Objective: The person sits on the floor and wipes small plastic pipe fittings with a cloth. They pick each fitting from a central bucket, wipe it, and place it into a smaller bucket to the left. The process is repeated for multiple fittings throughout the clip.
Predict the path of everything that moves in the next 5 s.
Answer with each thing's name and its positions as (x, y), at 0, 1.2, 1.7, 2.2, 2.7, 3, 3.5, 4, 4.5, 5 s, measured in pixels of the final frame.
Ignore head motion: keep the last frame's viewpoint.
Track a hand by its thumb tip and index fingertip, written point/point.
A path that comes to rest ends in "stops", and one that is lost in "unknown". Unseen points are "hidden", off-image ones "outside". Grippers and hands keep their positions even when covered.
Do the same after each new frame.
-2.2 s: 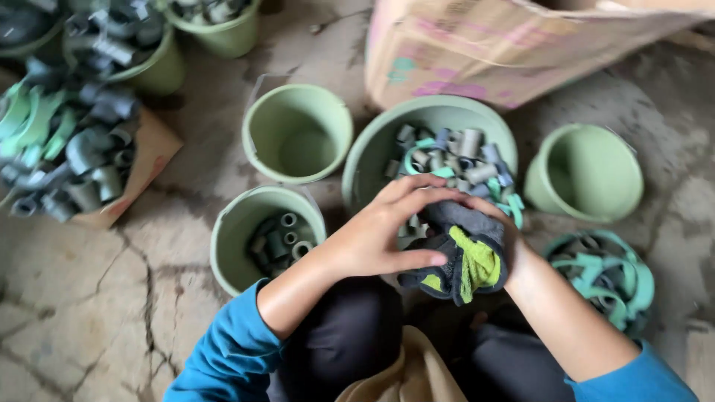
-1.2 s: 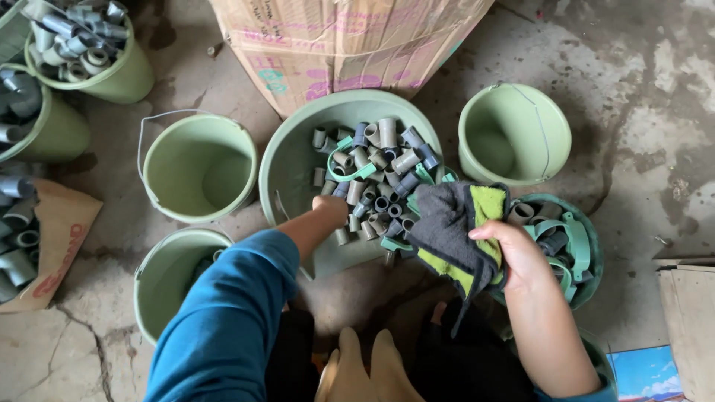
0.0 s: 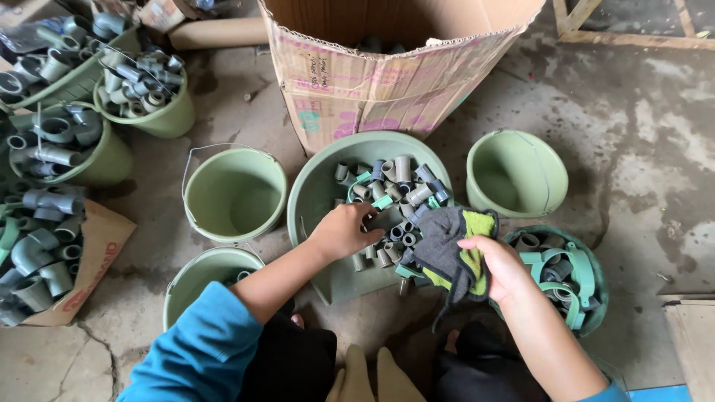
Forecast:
grey and lime-green cloth: (454, 252) (397, 270) (422, 337) (397, 255) (438, 343) (414, 256) (431, 283) (452, 247) (426, 252) (438, 261)
brown-stained grey pipe fitting: (366, 222) hidden hidden hidden hidden hidden (373, 227) (374, 259) (395, 238) (397, 249)
left hand: (380, 234)/(372, 219) (387, 250)/(377, 250) (397, 303)/(393, 286) (385, 226)/(392, 244) (394, 303)/(398, 286) (395, 223)/(400, 230) (363, 194)/(373, 211) (392, 225)/(380, 235) (405, 255)/(385, 225) (420, 274)/(410, 249)
right hand: (454, 247)/(461, 237) (374, 275)/(384, 241) (378, 329)/(389, 314) (406, 261)/(401, 239) (404, 333)/(404, 308) (404, 274)/(415, 243) (421, 267)/(410, 231) (486, 200)/(442, 200) (462, 214)/(425, 191) (414, 231)/(418, 225)

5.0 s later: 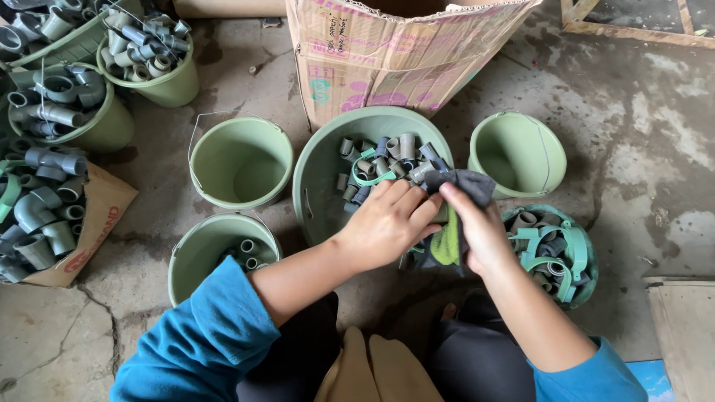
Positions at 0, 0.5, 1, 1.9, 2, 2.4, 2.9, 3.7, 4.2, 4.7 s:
grey and lime-green cloth: (456, 217) (455, 213) (448, 212) (472, 225) (470, 229) (453, 227) (446, 223) (458, 246) (447, 239) (440, 247)
brown-stained grey pipe fitting: (416, 206) (417, 217) (414, 204) (406, 175) (407, 177) (413, 186) (409, 205) (420, 208) (408, 215) (409, 213)
left hand: (441, 224)/(432, 202) (416, 187)/(433, 229) (417, 210)/(404, 200) (395, 185)/(392, 149) (397, 186)/(395, 148) (402, 198)/(410, 172) (399, 186)/(400, 196) (411, 218)/(420, 210) (400, 199)/(400, 213) (408, 216)/(398, 200)
right hand: (435, 187)/(437, 183) (421, 212)/(441, 191) (431, 188)/(437, 191) (488, 194)/(484, 176) (472, 211)/(473, 187) (480, 198)/(441, 183) (430, 216)/(443, 220) (450, 211)/(461, 197) (429, 225)/(445, 224) (435, 219)/(450, 209)

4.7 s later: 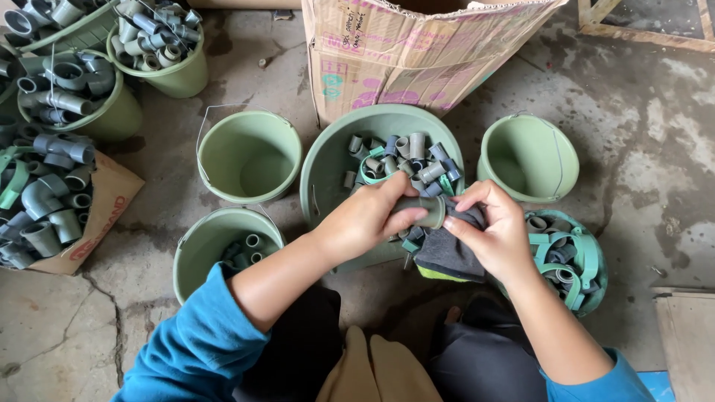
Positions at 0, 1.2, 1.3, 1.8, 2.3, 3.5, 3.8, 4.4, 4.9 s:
grey and lime-green cloth: (451, 248) (458, 233) (465, 235) (436, 239) (452, 252) (444, 247) (456, 263) (448, 246) (443, 247)
brown-stained grey pipe fitting: (421, 212) (397, 185) (403, 196) (400, 222) (417, 213) (422, 211) (431, 210) (416, 216) (419, 212)
left hand: (421, 216)/(411, 199) (410, 207)/(406, 165) (416, 221)/(419, 181) (403, 183)/(416, 221) (429, 230)/(421, 199) (422, 200)/(412, 195) (437, 225)/(439, 202) (419, 189)/(418, 209) (416, 192)/(416, 195)
right hand: (446, 219)/(463, 209) (454, 213)/(455, 184) (456, 218)/(461, 192) (427, 229)/(429, 230) (447, 216)/(448, 207) (441, 212)/(446, 204) (458, 203)/(452, 202) (437, 215)/(442, 210) (439, 213)/(447, 206)

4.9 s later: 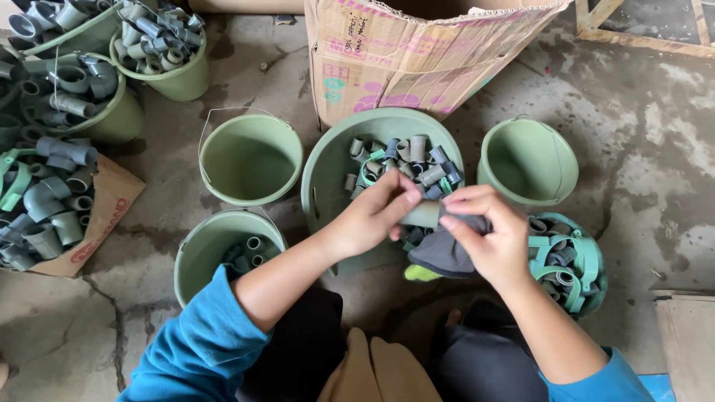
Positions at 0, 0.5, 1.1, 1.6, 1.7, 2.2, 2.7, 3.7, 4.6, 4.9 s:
grey and lime-green cloth: (444, 248) (473, 230) (450, 238) (406, 240) (386, 241) (270, 267) (270, 262) (299, 247) (418, 246) (428, 238)
brown-stained grey pipe fitting: (420, 213) (404, 177) (424, 217) (328, 197) (283, 208) (186, 288) (229, 283) hidden hidden hidden
left hand: (417, 194)/(416, 197) (404, 192)/(401, 169) (430, 239)/(426, 205) (327, 204)/(323, 184) (278, 212)/(272, 194) (175, 288)/(175, 289) (236, 280)/(224, 280) (260, 258)/(257, 247) (405, 201)/(393, 197) (406, 178)/(401, 199)
right hand: (439, 215)/(447, 208) (466, 189)/(458, 185) (458, 184)/(451, 184) (408, 172)/(387, 191) (382, 180)/(360, 213) (223, 237)/(229, 246) (232, 240)/(235, 242) (264, 215)/(271, 224) (426, 215)/(412, 214) (439, 232)/(435, 210)

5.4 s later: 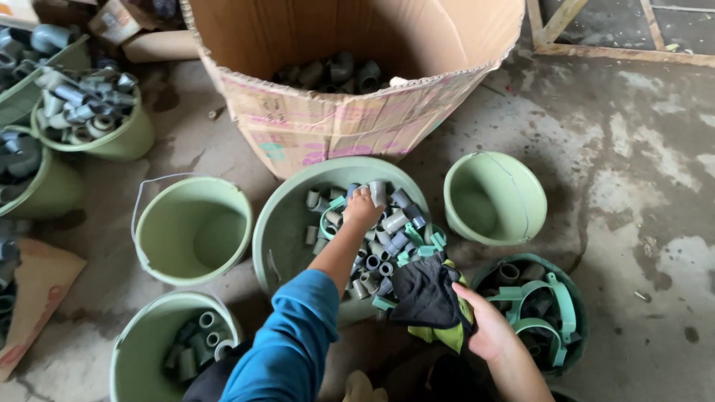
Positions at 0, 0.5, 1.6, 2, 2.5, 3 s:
grey and lime-green cloth: (431, 299) (438, 287) (383, 381) (364, 374) (346, 373) (373, 400)
light grey pipe fitting: (378, 193) (378, 190) (342, 346) (347, 317) (344, 370) outside
left hand: (384, 205)/(366, 191) (384, 202)/(364, 190) (356, 365)/(352, 316) (350, 331)/(343, 286) (332, 338)/(339, 331) outside
right hand: (453, 286)/(433, 286) (462, 274)/(439, 276) (389, 344)/(381, 343) (383, 336)/(365, 329) outside/(344, 333) outside/(358, 385)

